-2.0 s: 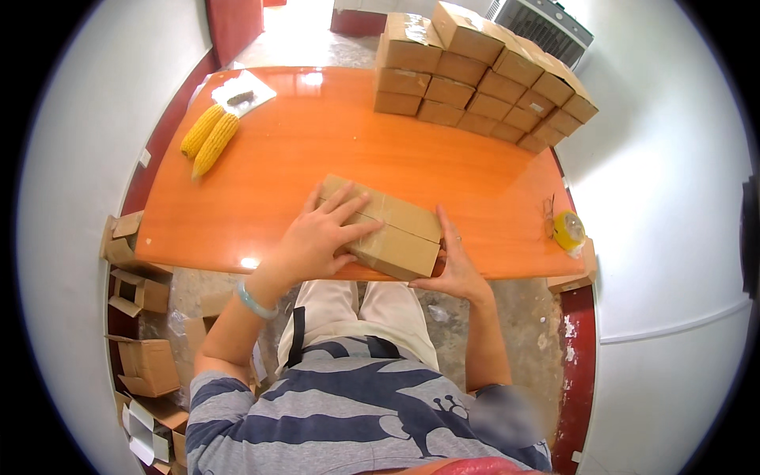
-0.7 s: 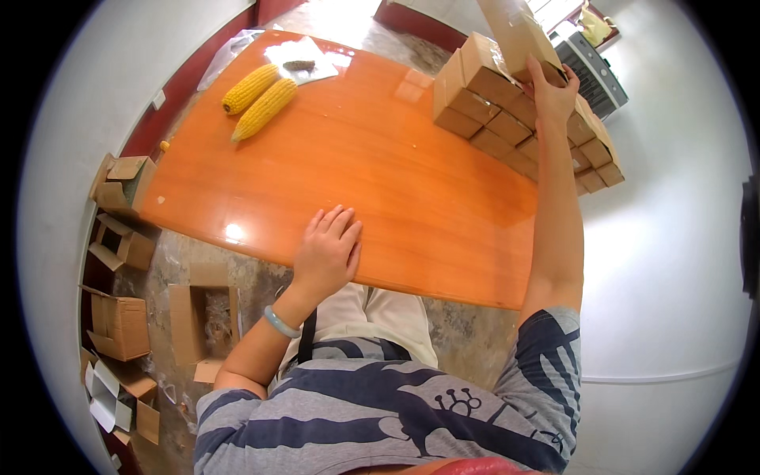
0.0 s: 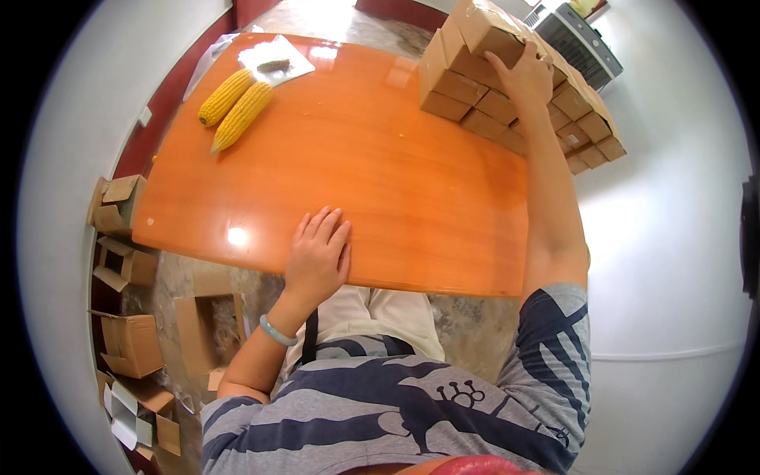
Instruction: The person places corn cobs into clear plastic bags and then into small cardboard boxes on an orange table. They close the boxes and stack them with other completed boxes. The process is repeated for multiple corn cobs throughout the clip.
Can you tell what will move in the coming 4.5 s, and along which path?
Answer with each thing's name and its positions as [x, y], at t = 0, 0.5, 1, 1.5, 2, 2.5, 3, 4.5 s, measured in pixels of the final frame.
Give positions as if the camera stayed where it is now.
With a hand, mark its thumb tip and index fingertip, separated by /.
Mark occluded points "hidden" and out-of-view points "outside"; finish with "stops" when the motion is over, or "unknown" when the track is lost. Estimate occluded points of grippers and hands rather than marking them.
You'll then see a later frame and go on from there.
taped cardboard box: [493, 32] [488, 31] [462, 36] [462, 36] [462, 36] [462, 36] [462, 36] hidden
small cardboard box with flaps: [572, 97] [572, 97] [572, 97] [572, 97] [583, 114] [578, 114] [573, 121] [385, 180]
left hand: [344, 245]/[346, 223] [343, 243]/[346, 223] [345, 240]/[347, 220] [340, 240]/[344, 222] [306, 245]/[315, 223] [314, 238]/[321, 219] [319, 225]/[324, 208] [338, 178]/[323, 143]
right hand: [486, 55]/[528, 44] [480, 45]/[518, 36] [492, 72]/[516, 33] [557, 113]/[567, 95] [574, 132]/[600, 110] [573, 131]/[594, 109] [566, 145]/[589, 127] [439, 201]/[444, 183]

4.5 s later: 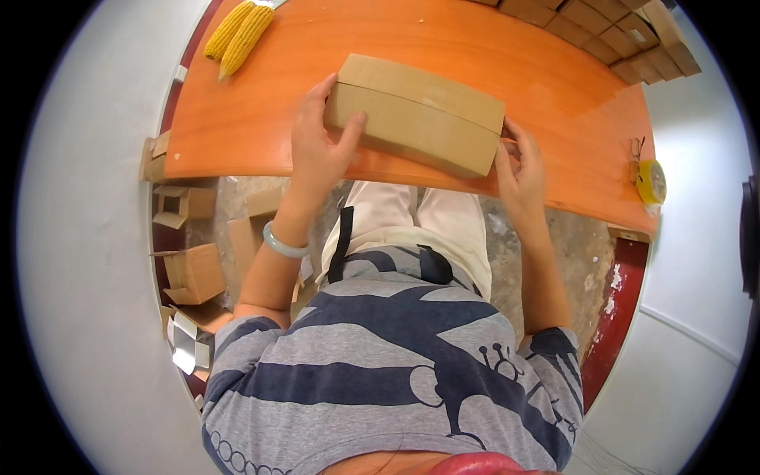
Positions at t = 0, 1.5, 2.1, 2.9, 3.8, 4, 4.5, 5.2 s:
small cardboard box with flaps: [414, 116] [421, 109] [434, 86] [429, 103] [431, 98] [432, 89] [425, 95] [430, 78]
corn cob in clear plastic: hidden hidden hidden [478, 120] [478, 120] [478, 120] [478, 120] [451, 114]
clear plastic bag: hidden hidden hidden hidden [447, 72] [447, 72] [447, 72] [464, 76]
left hand: [358, 114]/[334, 76] [377, 140]/[341, 52] [385, 86]/[346, 25] [359, 70]/[317, 65] [397, 127]/[415, 114] [396, 135]/[413, 111] [374, 98]/[371, 68] [402, 114]/[440, 60]
right hand: [494, 141]/[503, 116] [480, 154]/[502, 109] [449, 111]/[508, 64] [472, 111]/[500, 70] [489, 74]/[497, 61] [490, 60]/[498, 64] [492, 83]/[497, 66] [527, 94]/[508, 88]

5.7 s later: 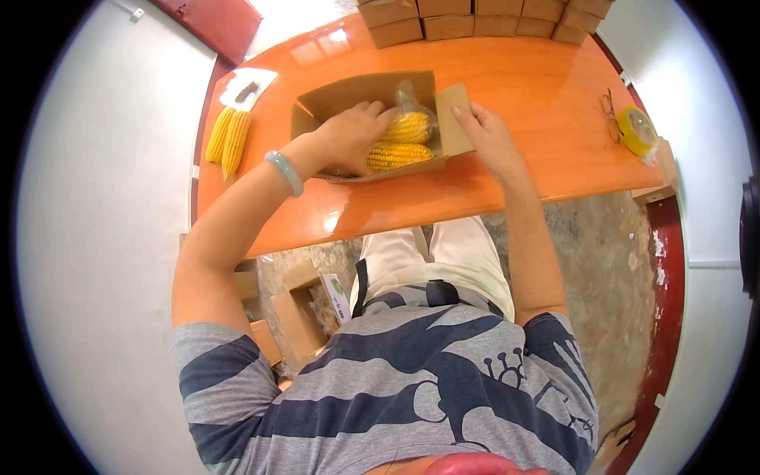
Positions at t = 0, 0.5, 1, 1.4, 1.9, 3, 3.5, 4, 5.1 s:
small cardboard box with flaps: [378, 127] [382, 131] [379, 128] [395, 136] [395, 136] [434, 121] [441, 120] [426, 113] [415, 100]
corn cob in clear plastic: [389, 156] [396, 159] [400, 157] [404, 154] [414, 171] [288, 129] [294, 154] [278, 145] [294, 203]
yellow corn cob: [397, 127] [406, 129] [412, 130] [412, 129] [413, 136] [243, 180] [281, 138] [263, 136] [254, 149]
clear plastic bag: [406, 118] [412, 119] [413, 122] [412, 119] [409, 126] [247, 180] [280, 131] [265, 128] [257, 140]
left hand: [373, 164]/[391, 113] [370, 168]/[400, 115] [377, 168]/[406, 116] [374, 161]/[406, 111] [368, 175]/[397, 124] [253, 216]/[255, 146] [305, 166]/[279, 125] [285, 152]/[259, 133] [333, 216]/[322, 199]
right hand: [455, 109]/[445, 113] [453, 123]/[451, 118] [450, 126]/[454, 117] [550, 131]/[551, 84] [440, 119]/[457, 95] [509, 116]/[515, 99] [518, 119]/[533, 99] [508, 98]/[517, 81] [322, 208]/[317, 189]

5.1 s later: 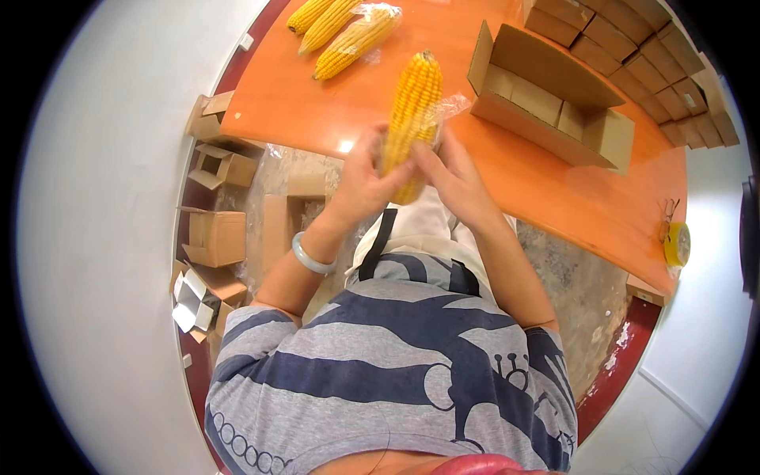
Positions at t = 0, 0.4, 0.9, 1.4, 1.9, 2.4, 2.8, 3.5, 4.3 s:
corn cob in clear plastic: [412, 125] [460, 152] [453, 181] [462, 182] [465, 213] [461, 209] [440, 189] [445, 179] [458, 206]
left hand: [413, 156]/[405, 130] [448, 197]/[448, 147] [465, 215]/[467, 166] [476, 221]/[477, 179] [474, 251]/[482, 197] [480, 244]/[480, 193] [478, 217]/[473, 174] [458, 152]/[449, 138] [465, 152]/[474, 137]
right hand: [413, 142]/[408, 119] [437, 158]/[458, 122] [429, 205]/[450, 138] [432, 190]/[465, 141] [459, 200]/[457, 187] [488, 189]/[467, 164] [461, 230]/[471, 142] [437, 219]/[465, 174] [453, 211]/[460, 156]

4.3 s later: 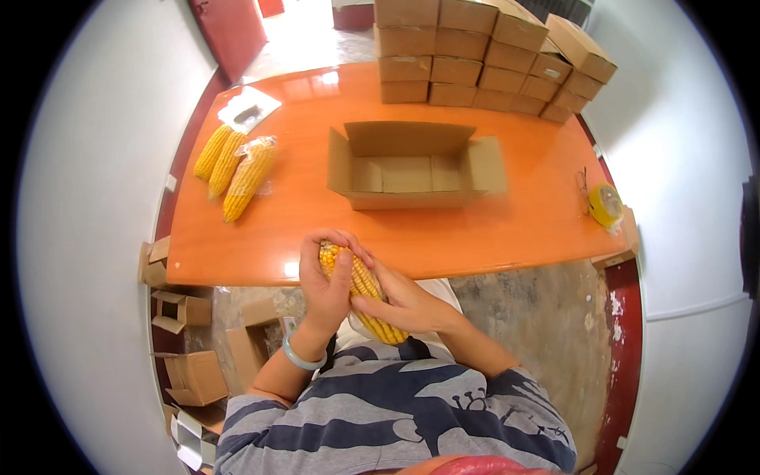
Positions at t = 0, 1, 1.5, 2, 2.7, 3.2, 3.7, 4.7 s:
corn cob in clear plastic: [362, 293] [388, 161] [387, 193] [383, 203] [388, 208] [389, 196] stops
yellow corn cob: [248, 180] [248, 180] [248, 180] [248, 180] [248, 180] [254, 168] [249, 201] [327, 238]
clear plastic bag: [253, 172] [253, 172] [253, 172] [253, 172] [253, 172] [257, 163] [243, 194] [297, 243]
left hand: [339, 252]/[347, 235] [377, 229]/[382, 219] [380, 239]/[383, 232] [378, 249]/[385, 240] [366, 253]/[369, 237] [261, 175]/[240, 164] [265, 213]/[252, 201] [349, 291]/[313, 247]
right hand: [354, 299]/[347, 253] [390, 184]/[384, 142] [402, 204]/[378, 178] [385, 207]/[371, 178] [429, 203]/[427, 183] [448, 215]/[440, 190] [420, 238]/[404, 217] [335, 310]/[327, 244]

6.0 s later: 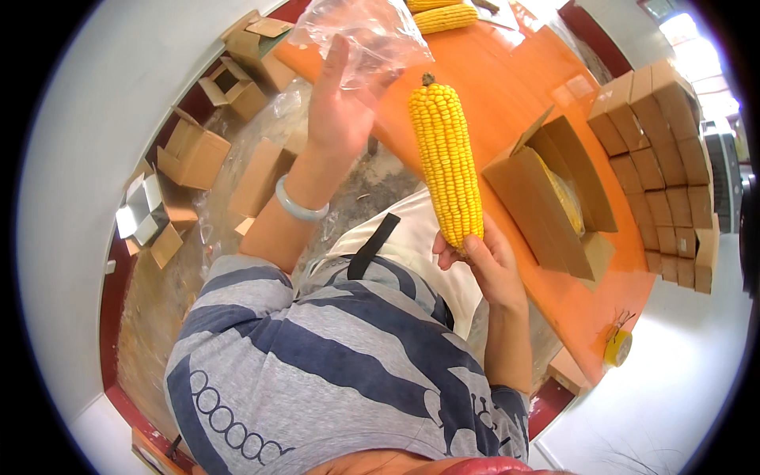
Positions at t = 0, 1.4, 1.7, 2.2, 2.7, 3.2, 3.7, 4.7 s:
yellow corn cob: [446, 164] [440, 44] stops
yellow corn cob: [432, 4] [432, 4] [420, 1] outside [412, 103] [421, 120] [410, 140] [374, 147]
clear plastic bag: [362, 38] [286, 86] [281, 97] [294, 93] [282, 63] [338, 67] [381, 80] [409, 125]
left hand: [331, 41]/[363, 28] [286, 110]/[301, 94] [285, 121]/[297, 106] [296, 116]/[306, 101] [283, 83]/[291, 69] [366, 108]/[367, 85] [401, 128]/[414, 115] [335, 106]/[395, 107]
right hand: [463, 230]/[447, 204] outside [417, 3]/outside outside [484, 117]/[478, 92] [444, 171]/[479, 133] [412, 203]/[449, 165] [412, 212]/[412, 205]

